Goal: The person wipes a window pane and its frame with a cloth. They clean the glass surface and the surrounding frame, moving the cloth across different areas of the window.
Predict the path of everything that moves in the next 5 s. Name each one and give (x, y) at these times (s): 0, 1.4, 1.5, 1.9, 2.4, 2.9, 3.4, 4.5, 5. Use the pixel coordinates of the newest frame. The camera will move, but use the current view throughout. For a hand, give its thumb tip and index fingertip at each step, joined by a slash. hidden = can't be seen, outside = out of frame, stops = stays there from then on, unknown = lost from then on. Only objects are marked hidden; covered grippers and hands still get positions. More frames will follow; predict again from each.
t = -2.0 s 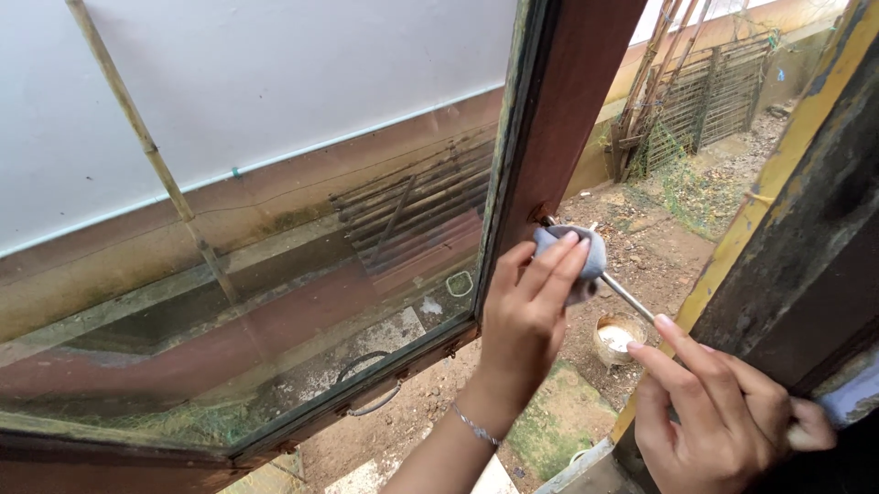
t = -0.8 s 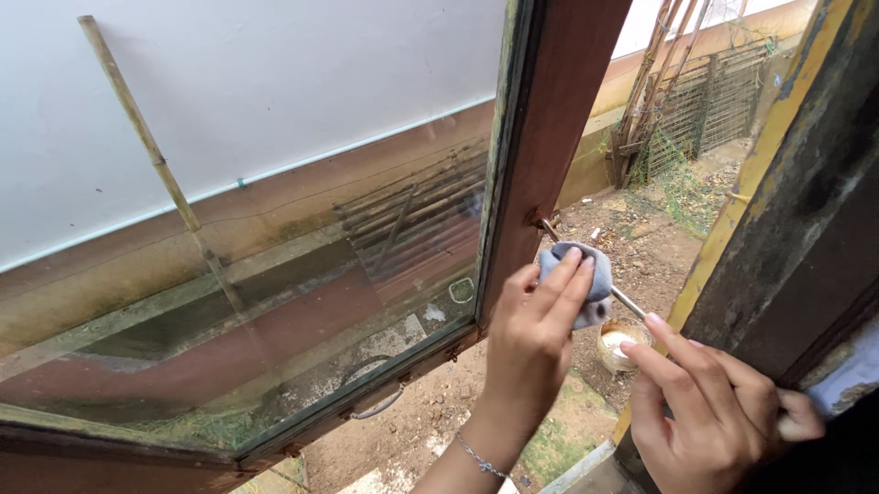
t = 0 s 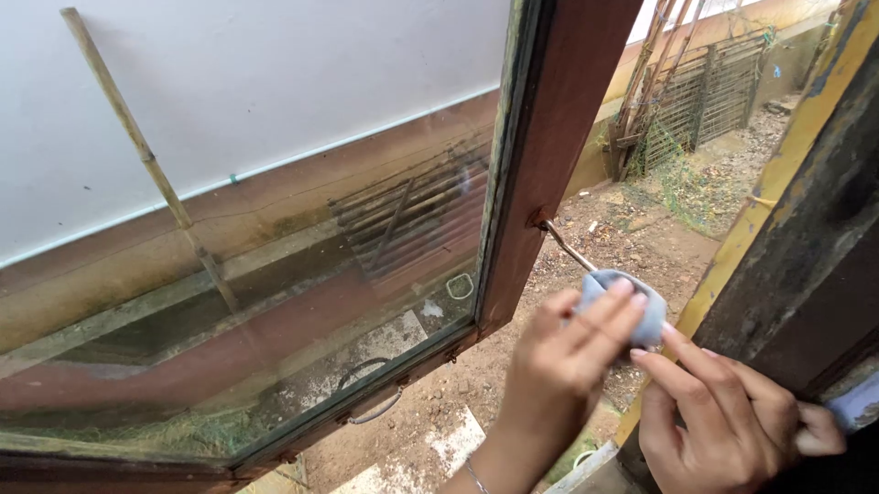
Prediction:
blue-grey cloth: (625, 306) (652, 335) (641, 324) (666, 343) (589, 279) (644, 339) (617, 305) (644, 315) (596, 315)
left hand: (621, 336)/(637, 300) (644, 368)/(672, 331) (638, 346)/(653, 314) (654, 366)/(679, 335) (591, 296)/(599, 265) (629, 343)/(633, 313) (599, 290)/(625, 299) (645, 311)/(663, 316) (606, 308)/(582, 298)
right hand: (666, 364)/(650, 357) (688, 369)/(685, 366) (708, 377)/(698, 375) (733, 390)/(714, 389) (724, 391)/(706, 394) (723, 389)/(708, 391) (717, 392)/(701, 390) stops

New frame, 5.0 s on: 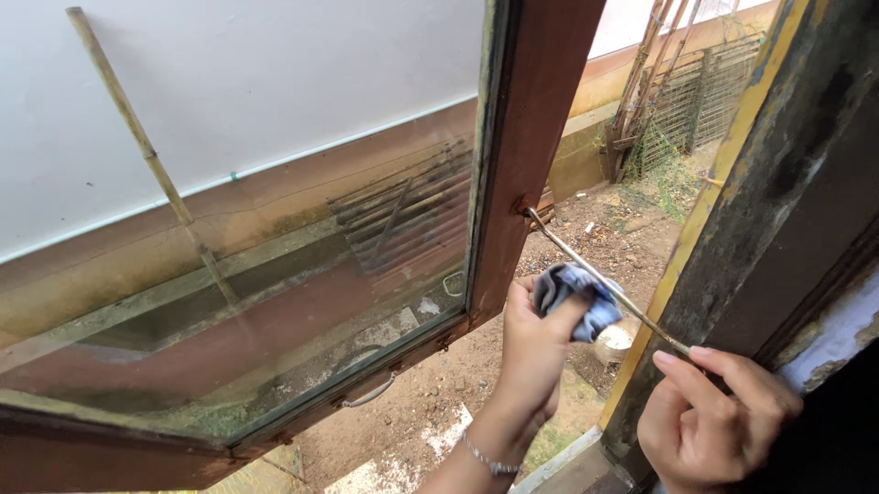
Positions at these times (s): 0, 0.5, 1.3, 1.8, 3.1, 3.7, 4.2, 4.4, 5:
blue-grey cloth: (577, 299) (602, 285) (648, 317) (615, 284) (571, 251) (573, 257) (577, 257) (553, 246) (563, 310)
left hand: (585, 291)/(565, 284) (539, 277)/(594, 265) (641, 327)/(646, 296) (612, 285)/(616, 261) (561, 250)/(570, 239) (560, 262)/(570, 247) (566, 266)/(558, 247) (537, 251)/(533, 244) (555, 319)/(548, 296)
right hand: (690, 365)/(666, 366) (683, 366)/(662, 366) (687, 367)/(663, 367) (683, 368)/(659, 365) (595, 325)/(590, 278) (587, 322)/(587, 278) (593, 323)/(592, 284) (588, 327)/(585, 288) (600, 330)/(602, 310)

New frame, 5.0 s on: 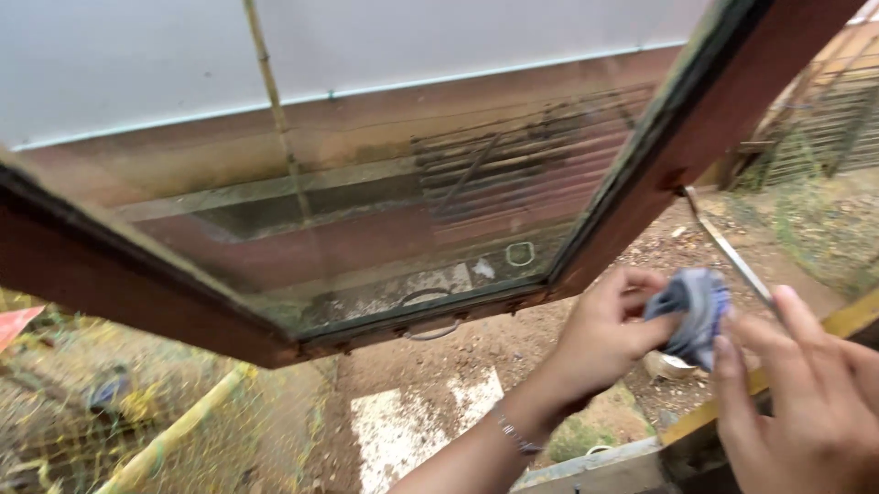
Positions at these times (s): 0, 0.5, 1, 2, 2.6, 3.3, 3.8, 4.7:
blue-grey cloth: (689, 313) (428, 304) (436, 312) (444, 314) (443, 314) (440, 311) (440, 310) (434, 305)
left hand: (680, 321)/(672, 293) (429, 317)/(433, 300) (437, 325)/(440, 308) (443, 325)/(449, 310) (443, 331)/(448, 311) (442, 326)/(445, 307) (438, 332)/(432, 317) (416, 315)/(414, 300)
right hand: (734, 347)/(747, 327) (498, 322)/(495, 305) (459, 323)/(451, 304) (466, 338)/(460, 304) (465, 343)/(461, 304) (451, 342)/(457, 301) (449, 320)/(438, 304) (443, 312)/(437, 297)

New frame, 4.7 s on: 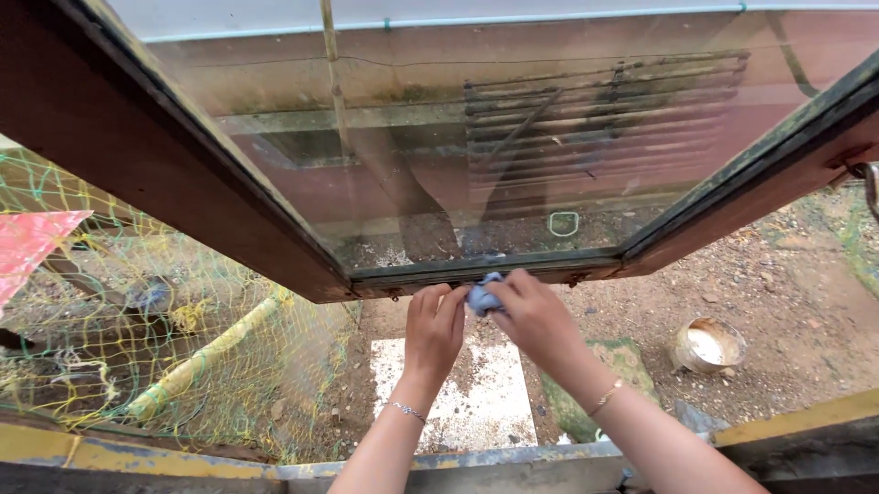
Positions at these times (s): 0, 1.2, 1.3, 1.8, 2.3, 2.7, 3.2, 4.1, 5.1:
blue-grey cloth: (485, 295) (505, 288) (486, 291) (484, 294) (616, 266) (603, 256) (549, 263) (568, 235) (636, 140)
left hand: (462, 302)/(463, 287) (463, 300)/(464, 284) (461, 299)/(463, 285) (463, 301)/(466, 287) (491, 319)/(490, 295) (488, 324)/(489, 303) (422, 284)/(409, 269) (300, 243)/(184, 238) (263, 228)/(119, 214)
right hand: (493, 304)/(490, 287) (508, 298)/(512, 279) (495, 305)/(491, 284) (493, 308)/(488, 288) (603, 265)/(621, 261) (587, 253)/(609, 251) (544, 274)/(559, 257) (560, 237)/(579, 231) (629, 141)/(650, 123)

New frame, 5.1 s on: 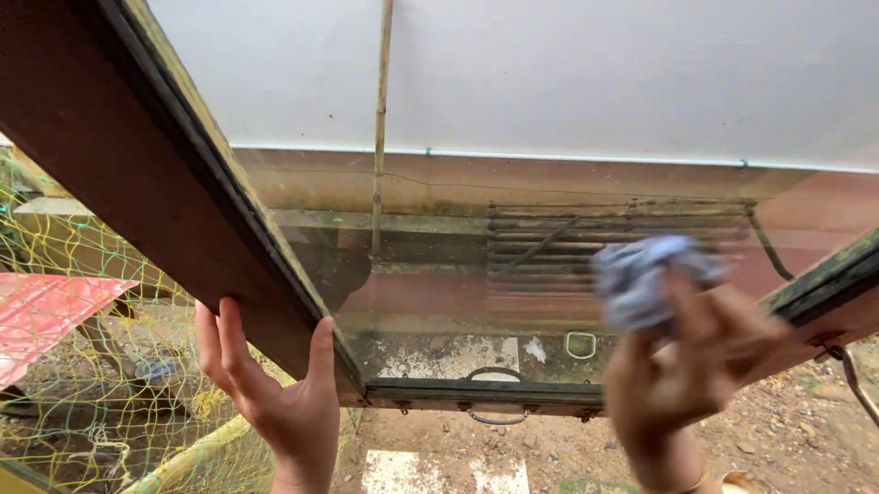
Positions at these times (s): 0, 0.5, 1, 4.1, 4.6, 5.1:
blue-grey cloth: (654, 281) (717, 250) (602, 263) (428, 120) (320, 222) (383, 230)
left hand: (327, 319)/(230, 306) (319, 321)/(225, 305) (335, 316)/(244, 298) (291, 284)/(238, 224) (293, 275)/(229, 214) (298, 288)/(243, 214)
right hand: (649, 280)/(665, 271) (695, 227)/(735, 216) (617, 275)/(625, 254) (428, 143)/(411, 106) (329, 222)/(289, 199) (389, 223)/(364, 217)

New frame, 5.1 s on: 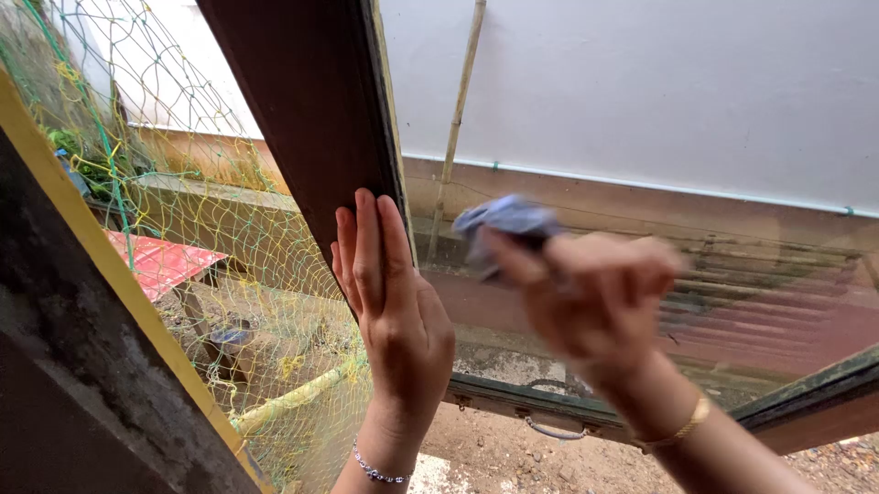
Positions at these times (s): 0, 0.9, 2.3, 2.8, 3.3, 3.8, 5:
blue-grey cloth: (505, 233) (787, 191) (778, 298) outside outside outside (829, 248)
left hand: (410, 276)/(389, 207) (504, 286)/(484, 222) (542, 301)/(516, 229) (543, 303)/(516, 231) (543, 308)/(515, 236) (539, 308)/(514, 239) (523, 320)/(482, 243)
right hand: (508, 229)/(495, 220) (756, 196)/(764, 183) (786, 282)/(796, 287) outside outside outside (797, 240)/(789, 253)

